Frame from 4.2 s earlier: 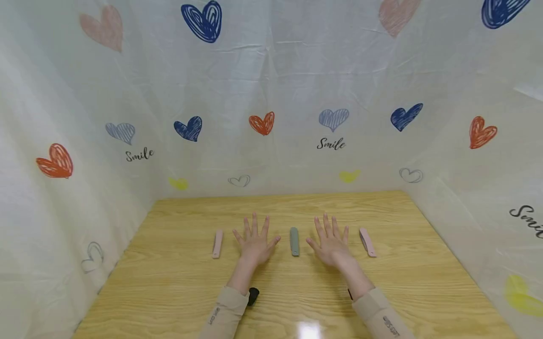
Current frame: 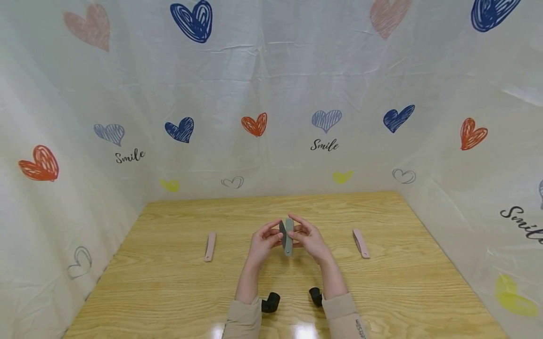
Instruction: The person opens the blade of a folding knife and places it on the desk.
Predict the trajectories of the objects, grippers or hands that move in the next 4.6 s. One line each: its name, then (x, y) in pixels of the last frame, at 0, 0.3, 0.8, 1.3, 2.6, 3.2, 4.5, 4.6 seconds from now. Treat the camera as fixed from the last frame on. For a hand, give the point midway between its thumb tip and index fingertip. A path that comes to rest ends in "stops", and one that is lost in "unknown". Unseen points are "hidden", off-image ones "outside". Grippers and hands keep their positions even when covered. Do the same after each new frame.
green folding knife: (288, 237) (288, 238) (289, 240) (288, 240) (286, 232) (286, 229) stops
left hand: (279, 229) (279, 229) (276, 228) (270, 227) (259, 228) stops
right hand: (286, 225) (288, 225) (291, 224) (295, 223) (306, 226) stops

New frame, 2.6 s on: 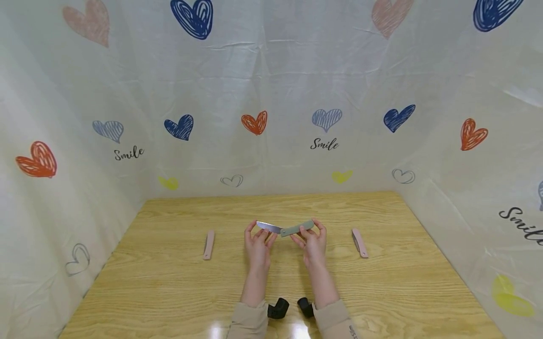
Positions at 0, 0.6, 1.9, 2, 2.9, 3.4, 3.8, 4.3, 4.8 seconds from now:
green folding knife: (285, 231) (286, 228) (288, 226) (287, 225) (289, 217) (288, 224) (288, 227) stops

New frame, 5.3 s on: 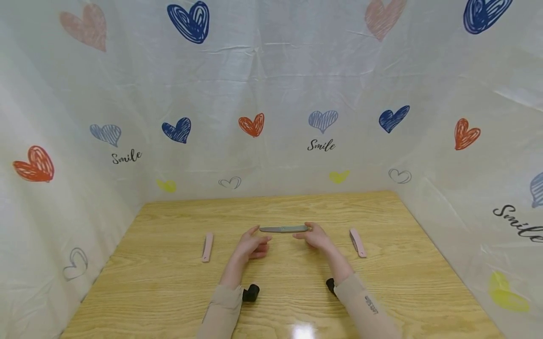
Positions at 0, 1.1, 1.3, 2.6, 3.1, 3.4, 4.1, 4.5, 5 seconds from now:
pink folding knife: (208, 248) (208, 248) (208, 248) (209, 249) (232, 235) (261, 230) (283, 244) (284, 248) (285, 248)
left hand: (261, 234) (193, 242) (187, 245) (196, 252) (224, 239) (254, 232) (278, 234) stops
right hand: (297, 230) (228, 247) (219, 249) (208, 249) (232, 227) (260, 220) (281, 232) stops

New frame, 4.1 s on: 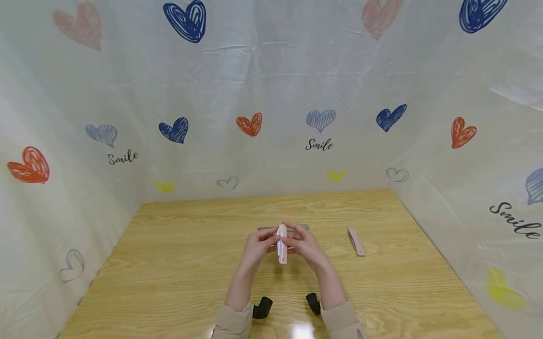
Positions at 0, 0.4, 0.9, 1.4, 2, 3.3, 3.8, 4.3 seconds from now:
left hand: (277, 233) (277, 237) (276, 236) (276, 235) (276, 233) (270, 233) (262, 232) (256, 231)
right hand: (279, 232) (279, 234) (280, 233) (284, 231) (285, 230) (290, 227) (295, 227) (301, 224)

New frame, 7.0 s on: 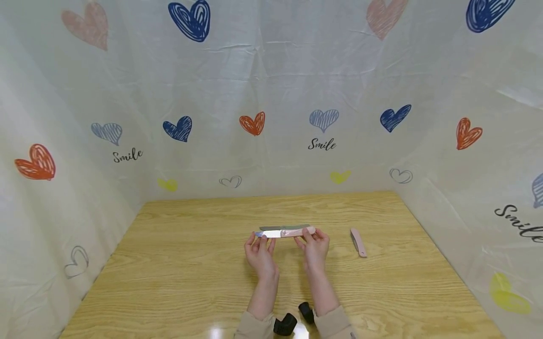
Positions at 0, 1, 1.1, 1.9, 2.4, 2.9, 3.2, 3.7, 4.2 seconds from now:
left hand: (256, 237) (255, 234) (255, 234) (260, 240) (259, 243) (259, 242) (260, 242) (267, 238) (298, 234)
right hand: (308, 230) (307, 232) (307, 233) (308, 239) (305, 246) (306, 243) (308, 241) (311, 234) (336, 226)

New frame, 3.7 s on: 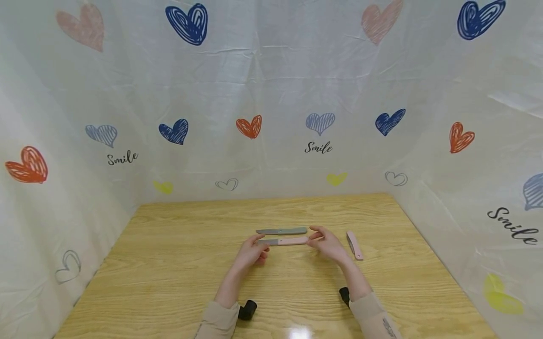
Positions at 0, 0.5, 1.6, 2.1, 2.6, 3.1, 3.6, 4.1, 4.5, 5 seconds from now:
pink folding knife: (355, 245) hidden (354, 245) (354, 246) (356, 246) (342, 236) (316, 234) (291, 242) (285, 250) (285, 255)
left hand: (263, 242) (294, 237) (348, 247) (351, 248) (352, 245) (338, 233) (311, 226) (286, 235) (279, 242) (278, 246)
right hand: (308, 237) (333, 229) (360, 245) (359, 249) (356, 250) (344, 241) (317, 238) (291, 243) (283, 241) (281, 241)

